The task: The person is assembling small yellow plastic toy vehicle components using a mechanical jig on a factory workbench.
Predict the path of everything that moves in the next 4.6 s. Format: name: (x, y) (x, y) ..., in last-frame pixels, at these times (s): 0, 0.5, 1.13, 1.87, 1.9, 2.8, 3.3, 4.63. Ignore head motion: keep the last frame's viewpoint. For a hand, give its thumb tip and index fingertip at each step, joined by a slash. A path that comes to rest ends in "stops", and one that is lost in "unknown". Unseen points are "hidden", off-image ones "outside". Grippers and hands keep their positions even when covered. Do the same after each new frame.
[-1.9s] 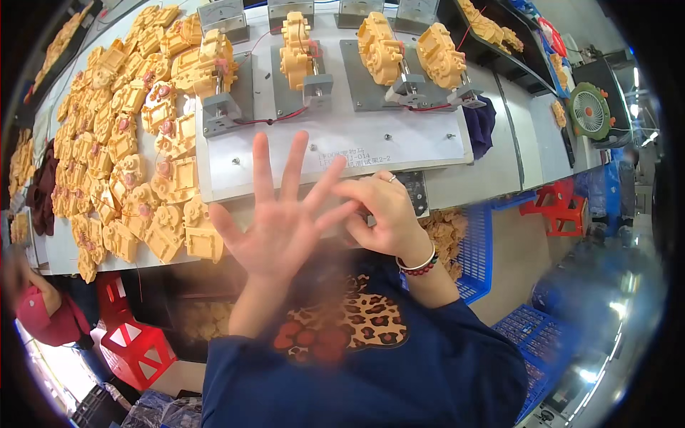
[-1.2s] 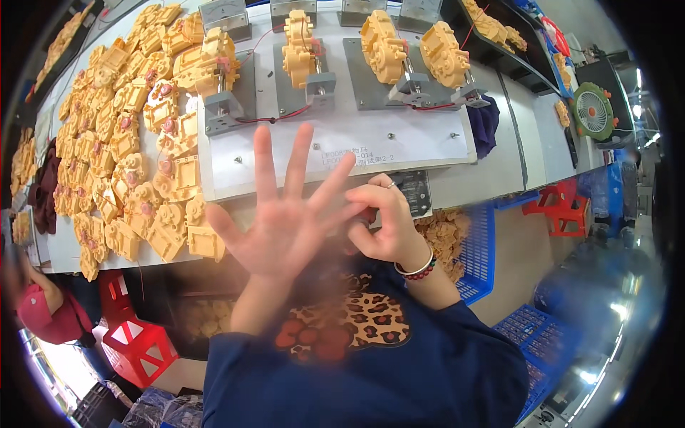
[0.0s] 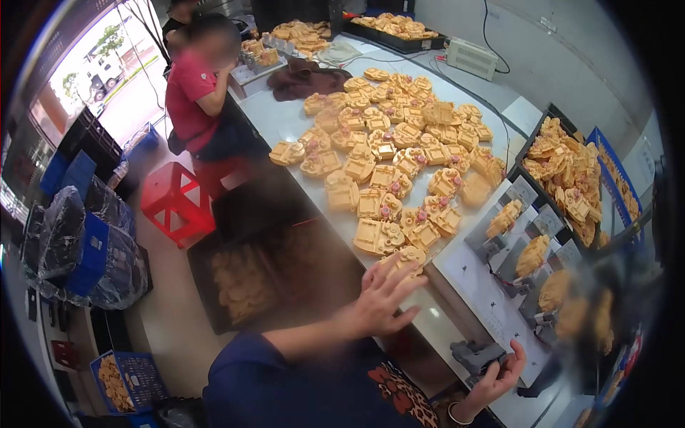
gray work glove: (477, 357) (467, 350) (320, 302) (280, 278) (282, 275) (298, 285) hidden hidden
left hand: (416, 307)/(422, 277) (405, 291)/(401, 254) (287, 268)/(295, 266) (257, 293)/(261, 291) (256, 292)/(261, 290) (277, 292)/(286, 291) (300, 302)/(299, 299) (301, 259)/(318, 259)
right hand: (498, 367)/(514, 342) (490, 353)/(512, 331) (323, 306)/(329, 273) (274, 306)/(279, 299) (274, 304)/(278, 299) (284, 306)/(295, 301) (300, 296)/(301, 293) (307, 307)/(304, 305)

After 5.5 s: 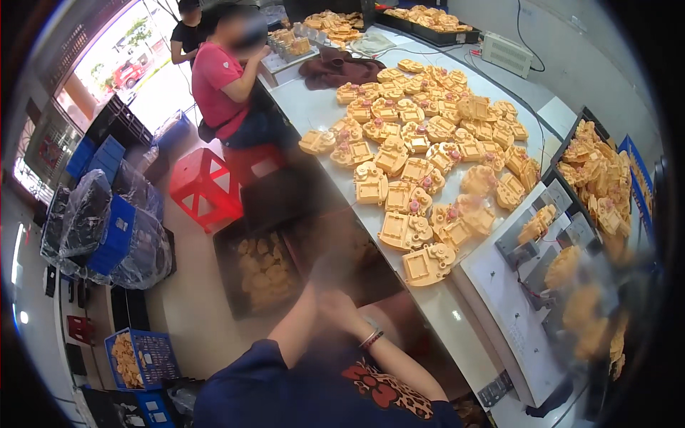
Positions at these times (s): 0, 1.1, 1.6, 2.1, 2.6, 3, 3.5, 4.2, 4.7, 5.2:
left hand: (336, 261)/(338, 246) (349, 282)/(343, 263) (348, 293)/(348, 277) (356, 271)/(355, 270) (369, 254)/(364, 239) (341, 240)/(351, 235) (347, 251)/(359, 250) (357, 254)/(363, 251) (354, 261)/(361, 249) (360, 269)/(361, 257)
right hand: (321, 304)/(324, 302) (335, 300)/(344, 300) (345, 296)/(346, 296) (339, 305)/(346, 298) (351, 292)/(356, 293) (347, 296)/(353, 293) (349, 292)/(359, 289) (358, 298)/(366, 301) (356, 304)/(362, 309) (352, 309)/(356, 306)

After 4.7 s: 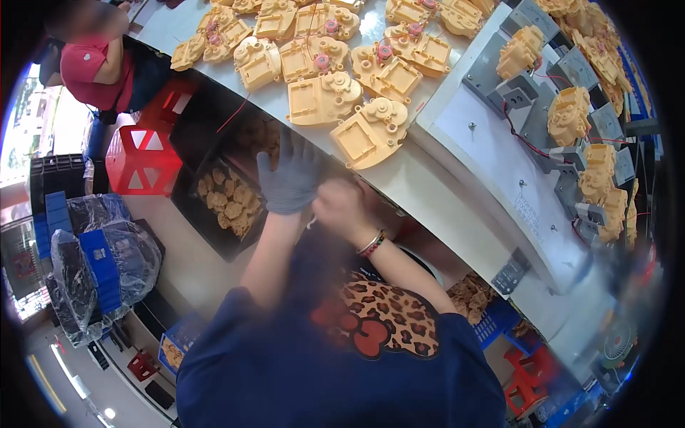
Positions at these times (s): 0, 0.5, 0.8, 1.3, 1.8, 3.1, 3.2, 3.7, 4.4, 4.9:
left hand: (293, 153)/(293, 137) (307, 157)/(301, 144) (310, 160)/(308, 153) (321, 166)/(311, 158) (319, 159)/(308, 153) (282, 138)/(301, 121) (291, 142)/(306, 125) (283, 139)/(305, 124) (277, 140)/(294, 126) (282, 137)/(302, 124)
right hand: (310, 206)/(320, 208) (306, 215)/(309, 210) (316, 205)/(323, 207) (309, 194)/(311, 189) (308, 194)/(314, 192) (321, 195)/(322, 187) (322, 197)/(322, 190) (323, 198)/(326, 189) (322, 202)/(327, 197) (323, 197)/(326, 190)

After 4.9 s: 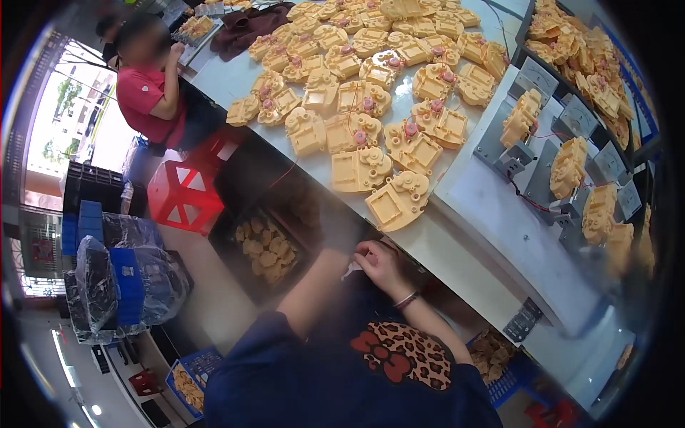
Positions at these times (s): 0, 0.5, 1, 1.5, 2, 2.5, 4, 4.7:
left hand: (322, 199)/(341, 188) (343, 207)/(327, 200) (345, 219)/(342, 213) (335, 244)/(328, 242) (413, 226)/(400, 173) (429, 220)/(434, 181) (473, 201)/(481, 193) (479, 193)/(472, 186)
right hand: (356, 255)/(360, 249) (359, 262)/(365, 258) (346, 262)/(350, 252) (370, 282)/(367, 274) (428, 327)/(426, 316) (552, 302)/(559, 300) (592, 329)/(598, 327) (557, 282)/(563, 279)

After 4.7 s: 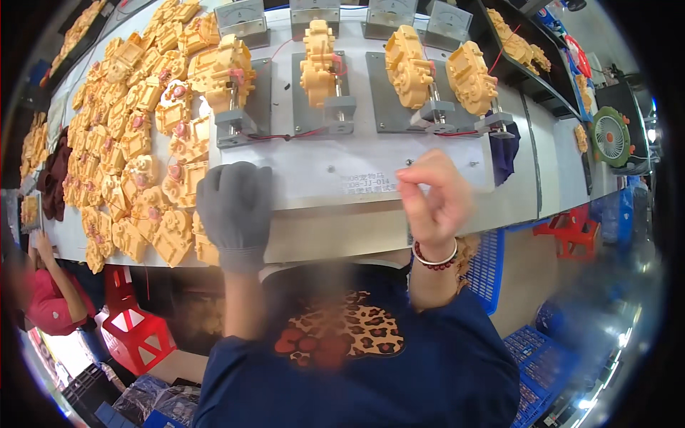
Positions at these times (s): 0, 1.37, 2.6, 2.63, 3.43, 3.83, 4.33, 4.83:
right hand: (408, 175)/(407, 171) (327, 188)/(318, 177) (257, 212)/(232, 150) (258, 211)/(232, 148) (347, 183)/(349, 166) (336, 179)/(337, 172) (337, 176)/(339, 168) (333, 169)/(338, 165)

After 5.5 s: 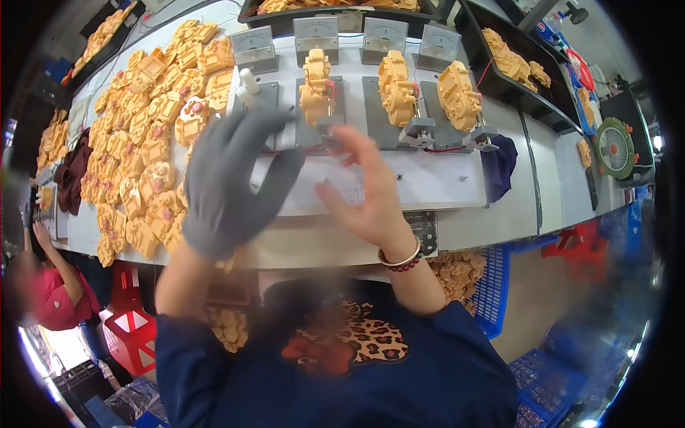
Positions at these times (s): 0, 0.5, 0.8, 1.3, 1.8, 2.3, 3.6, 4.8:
left hand: (291, 150)/(294, 120) (343, 85)/(329, 76) outside (208, 335)/(209, 336) (220, 323)/(224, 310) (259, 179)/(250, 177) (267, 177)/(260, 186) (289, 199)/(284, 209)
right hand: (325, 184)/(338, 139) (339, 193)/(335, 151) (345, 178)/(347, 130) (357, 165)/(373, 115) (361, 163)/(384, 117) (354, 177)/(372, 138) (428, 173)/(431, 170) (408, 176)/(411, 169)

